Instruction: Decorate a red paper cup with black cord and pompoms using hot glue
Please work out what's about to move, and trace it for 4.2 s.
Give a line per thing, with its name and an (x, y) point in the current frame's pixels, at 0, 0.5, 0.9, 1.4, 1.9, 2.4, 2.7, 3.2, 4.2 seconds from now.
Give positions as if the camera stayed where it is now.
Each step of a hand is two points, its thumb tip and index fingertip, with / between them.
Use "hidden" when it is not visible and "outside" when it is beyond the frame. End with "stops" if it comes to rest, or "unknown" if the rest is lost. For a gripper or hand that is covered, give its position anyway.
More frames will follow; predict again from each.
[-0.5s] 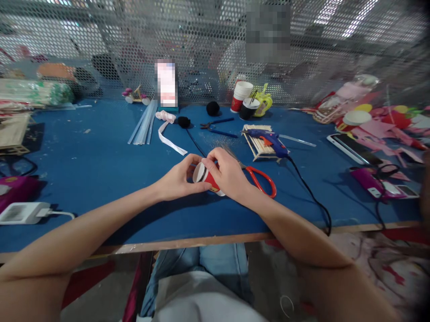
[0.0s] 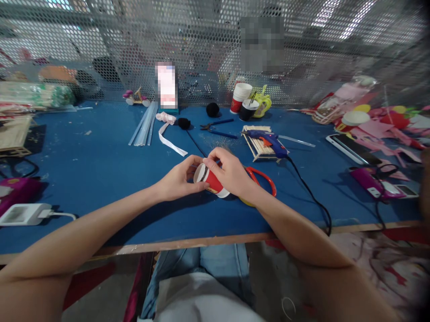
red paper cup: (212, 181) (211, 182) (212, 182) (217, 183) (219, 184) (218, 179) (215, 175) (208, 170) (206, 171)
blue hot glue gun: (270, 141) (270, 141) (270, 141) (270, 141) (269, 139) (268, 138) (270, 128) (239, 159) (235, 167)
left hand: (209, 186)/(206, 168) (205, 179)/(207, 168) (205, 180)/(206, 168) (205, 188)/(209, 168) (206, 189)/(207, 140) (204, 185)/(200, 135) (201, 184)/(201, 134) (195, 177)/(194, 129) (196, 175)/(194, 130)
right hand: (206, 159)/(211, 165) (204, 160)/(211, 166) (204, 160)/(210, 167) (197, 154)/(200, 157) (226, 103)/(227, 116) (267, 146)/(271, 146) (261, 142)/(263, 142) (231, 170)/(230, 172) (231, 175)/(234, 176)

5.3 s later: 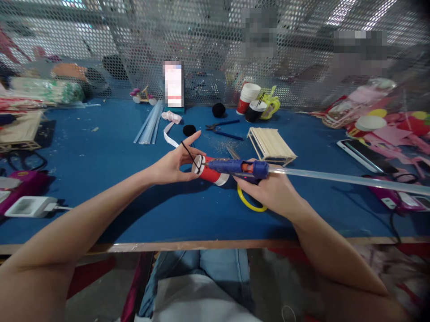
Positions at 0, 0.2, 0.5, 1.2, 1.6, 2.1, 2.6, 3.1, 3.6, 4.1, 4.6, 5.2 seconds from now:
red paper cup: (211, 173) (211, 173) (211, 172) (211, 169) (211, 172) (210, 167) (210, 167) (214, 171) (215, 176) (219, 180) stops
blue hot glue gun: (243, 168) (244, 166) (244, 167) (240, 172) (243, 166) (256, 143) (271, 134) (276, 142) stops
left hand: (198, 179)/(201, 131) (198, 180)/(202, 132) (198, 180)/(202, 132) (198, 178)/(200, 131) (198, 179)/(202, 131) (196, 176)/(198, 128) (196, 177)/(198, 128) (200, 180)/(202, 130) (201, 183)/(204, 130) (205, 188)/(211, 134) stops
right hand: (238, 175)/(235, 177) (238, 174)/(234, 173) (238, 174)/(235, 175) (237, 180)/(236, 181) (240, 172)/(235, 172) (246, 156)/(252, 158) (267, 134)/(276, 144) (228, 145)/(229, 149) (205, 155)/(208, 160) (207, 154)/(213, 157) (208, 154)/(213, 159) (211, 155)/(215, 160)

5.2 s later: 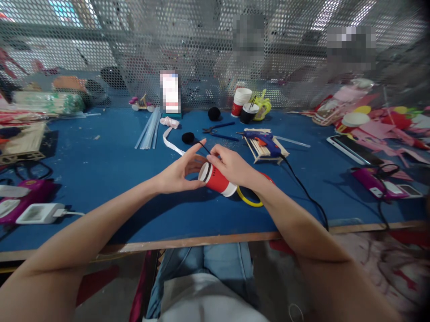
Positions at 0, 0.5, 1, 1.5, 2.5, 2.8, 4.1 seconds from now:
left hand: (205, 186)/(208, 139) (206, 190)/(210, 144) (207, 182)/(205, 139) (207, 176)/(199, 167) (203, 172)/(200, 174) (202, 174)/(199, 174) (206, 179)/(201, 172)

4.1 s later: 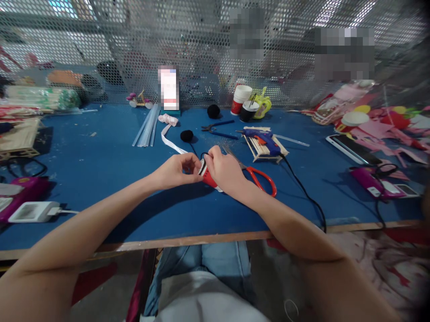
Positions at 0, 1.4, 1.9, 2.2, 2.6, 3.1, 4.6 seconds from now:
red paper cup: (210, 176) (212, 179) (213, 177) (215, 180) (218, 179) (222, 189) (217, 178)
blue hot glue gun: (266, 140) (266, 140) (266, 140) (266, 140) (266, 140) (266, 140) (264, 127)
left hand: (204, 178)/(199, 171) (209, 181)/(203, 167) (208, 179)/(204, 166) (208, 183)/(207, 165) (209, 188)/(203, 160) (214, 199)/(218, 172) (208, 187)/(209, 159)
right hand: (206, 156)/(209, 157) (206, 157)/(208, 162) (209, 155)/(212, 160) (209, 153)/(212, 158) (205, 148)/(208, 154) (197, 140)/(197, 141) (264, 141)/(269, 132)

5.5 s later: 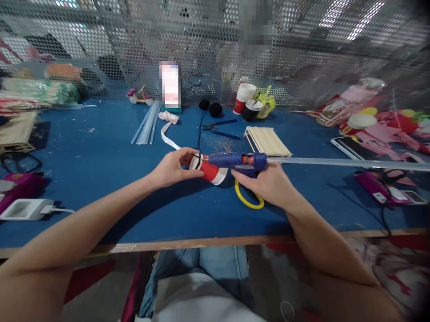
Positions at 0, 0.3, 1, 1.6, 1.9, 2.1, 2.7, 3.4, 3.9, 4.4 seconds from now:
blue hot glue gun: (242, 161) (241, 164) (241, 165) (239, 169) (242, 165) (242, 166) (244, 163) (238, 172) (243, 165) (242, 160)
left hand: (204, 175)/(200, 156) (204, 176)/(200, 156) (204, 177)/(201, 155) (203, 177)/(201, 155) (202, 179)/(202, 155) (202, 179)/(203, 154) (202, 182)/(205, 152) (203, 178)/(201, 151) (202, 180)/(203, 150) (202, 181)/(205, 149)
right hand: (236, 172)/(231, 173) (235, 174)/(233, 172) (236, 173)/(233, 174) (235, 175)/(232, 176) (239, 173)/(233, 173) (238, 173)/(234, 174) (245, 172)/(234, 172) (234, 179)/(235, 181) (239, 173)/(234, 174) (239, 169)/(235, 170)

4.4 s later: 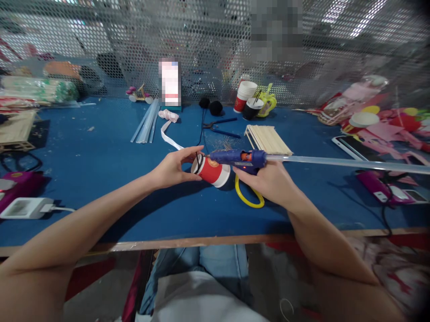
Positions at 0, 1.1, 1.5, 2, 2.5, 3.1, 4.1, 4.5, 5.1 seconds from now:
red paper cup: (212, 171) (211, 170) (211, 170) (212, 174) (213, 175) (214, 175) (218, 179) (216, 180) (214, 175)
blue hot glue gun: (243, 158) (277, 121) (267, 134) (274, 139) stops
left hand: (202, 180)/(205, 147) (201, 179)/(203, 146) (201, 179)/(203, 147) (202, 183)/(203, 141) (203, 186)/(202, 134) (206, 181)/(207, 156) (205, 188)/(210, 154) (205, 189)/(212, 156) (200, 179)/(208, 155)
right hand: (239, 168)/(235, 169) (269, 128)/(275, 138) (267, 135)/(278, 138) (201, 152)/(205, 158) (200, 158)/(208, 160) (215, 142)/(221, 144) (210, 151)/(215, 154) (209, 154)/(213, 156) (209, 150)/(214, 153)

